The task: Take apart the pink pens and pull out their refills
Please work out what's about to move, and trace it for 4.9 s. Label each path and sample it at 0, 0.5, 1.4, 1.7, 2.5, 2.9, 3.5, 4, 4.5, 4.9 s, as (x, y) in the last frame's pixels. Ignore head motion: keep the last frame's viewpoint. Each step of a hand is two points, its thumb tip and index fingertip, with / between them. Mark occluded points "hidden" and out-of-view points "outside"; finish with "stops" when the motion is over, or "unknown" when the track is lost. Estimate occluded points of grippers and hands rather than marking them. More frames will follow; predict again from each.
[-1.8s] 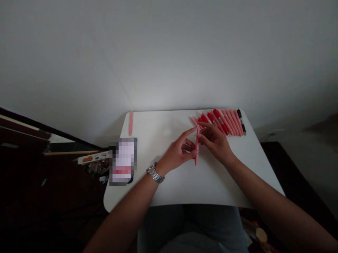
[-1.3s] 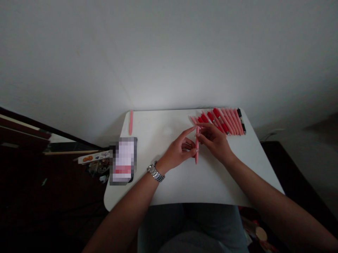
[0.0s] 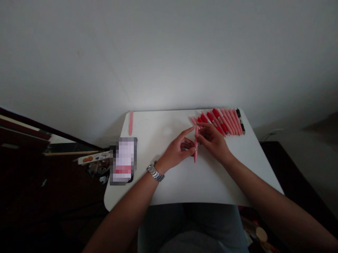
pink pen: (196, 144) (196, 144) (196, 145) (196, 145) (182, 130) (180, 131) (182, 133) (185, 135) (190, 134) (197, 129)
left hand: (198, 150)/(194, 129) (197, 150)/(194, 129) (197, 151)/(195, 128) (197, 151)/(195, 129) (186, 136)/(180, 126) (187, 136)/(180, 134) (176, 128)/(175, 129) (185, 132)/(182, 134) (181, 132)/(180, 126) (181, 135)/(181, 132)
right hand: (196, 137)/(197, 125) (196, 136)/(197, 126) (197, 136)/(198, 125) (197, 136)/(198, 124) (192, 142)/(194, 139) (190, 145)/(190, 141) (193, 142)/(193, 140) (192, 142)/(192, 139) (195, 139)/(196, 138) (200, 133)/(202, 134)

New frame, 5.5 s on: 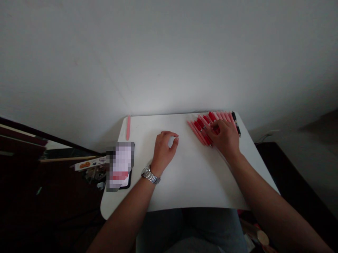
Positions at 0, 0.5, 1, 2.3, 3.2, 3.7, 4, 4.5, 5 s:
pink pen: (128, 128) (128, 128) (128, 128) (128, 128) (128, 128) (128, 128) (128, 125) (136, 123) (171, 136)
left hand: (177, 139)/(179, 137) (176, 138)/(178, 137) (176, 138)/(178, 137) (175, 139)/(178, 139) (168, 138)/(169, 136) (129, 132)/(129, 129) (129, 131)/(127, 130) (132, 130)/(133, 129) (165, 142)/(168, 140)
right hand: (208, 128)/(211, 129) (212, 127)/(214, 127) (212, 126)/(212, 126) (185, 147)/(186, 150) (185, 148)/(187, 150) (187, 146)/(188, 149) (187, 146)/(188, 148) (188, 144)/(190, 147) (191, 141)/(192, 144)

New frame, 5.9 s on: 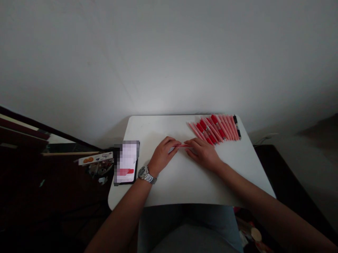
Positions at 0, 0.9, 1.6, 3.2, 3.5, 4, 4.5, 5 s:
left hand: (180, 147)/(182, 145) (177, 138)/(178, 135) (180, 137)/(184, 138) (180, 141)/(186, 144) (180, 141)/(185, 144) (179, 141)/(185, 142) (181, 142)/(187, 141) (182, 142)/(187, 142)
right hand: (187, 149)/(184, 144) (188, 147)/(186, 145) (189, 146)/(187, 143) (191, 148)/(185, 157) (190, 149)/(186, 156) (188, 150)/(186, 151) stops

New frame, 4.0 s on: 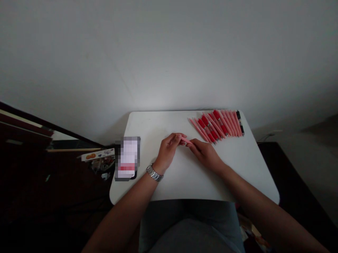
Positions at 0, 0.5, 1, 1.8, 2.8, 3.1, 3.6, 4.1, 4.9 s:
right hand: (189, 146)/(187, 147) (192, 144)/(187, 145) (191, 144)/(188, 145) (193, 142)/(190, 145) (193, 143)/(190, 143) (191, 145)/(191, 143) (193, 142)/(189, 140) (191, 145)/(191, 142) (192, 144)/(190, 142)

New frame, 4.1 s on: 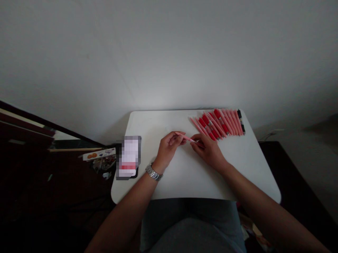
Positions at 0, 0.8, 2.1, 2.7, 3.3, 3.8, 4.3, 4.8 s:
pink pen: (190, 140) (190, 140) (194, 140) stops
left hand: (184, 136)/(186, 136) (183, 137)/(185, 136) (172, 131)/(175, 132) (167, 129)/(170, 130) (176, 133)/(169, 128) (171, 135)/(172, 133) stops

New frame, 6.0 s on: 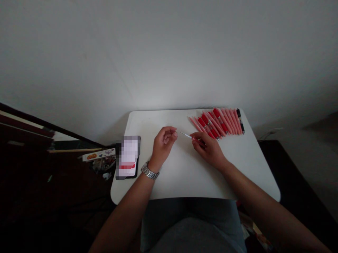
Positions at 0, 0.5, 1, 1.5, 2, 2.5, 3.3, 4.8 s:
small metal pen spring: (182, 133) (180, 135) (181, 137) (178, 134) (173, 133) (173, 132) (167, 129) (165, 134)
left hand: (178, 134)/(176, 131) (183, 139)/(182, 135) (184, 139)/(183, 138) (178, 134)/(177, 133) (175, 133)/(171, 133) (173, 132)/(173, 131) (169, 132)/(167, 129) (166, 135)/(167, 130)

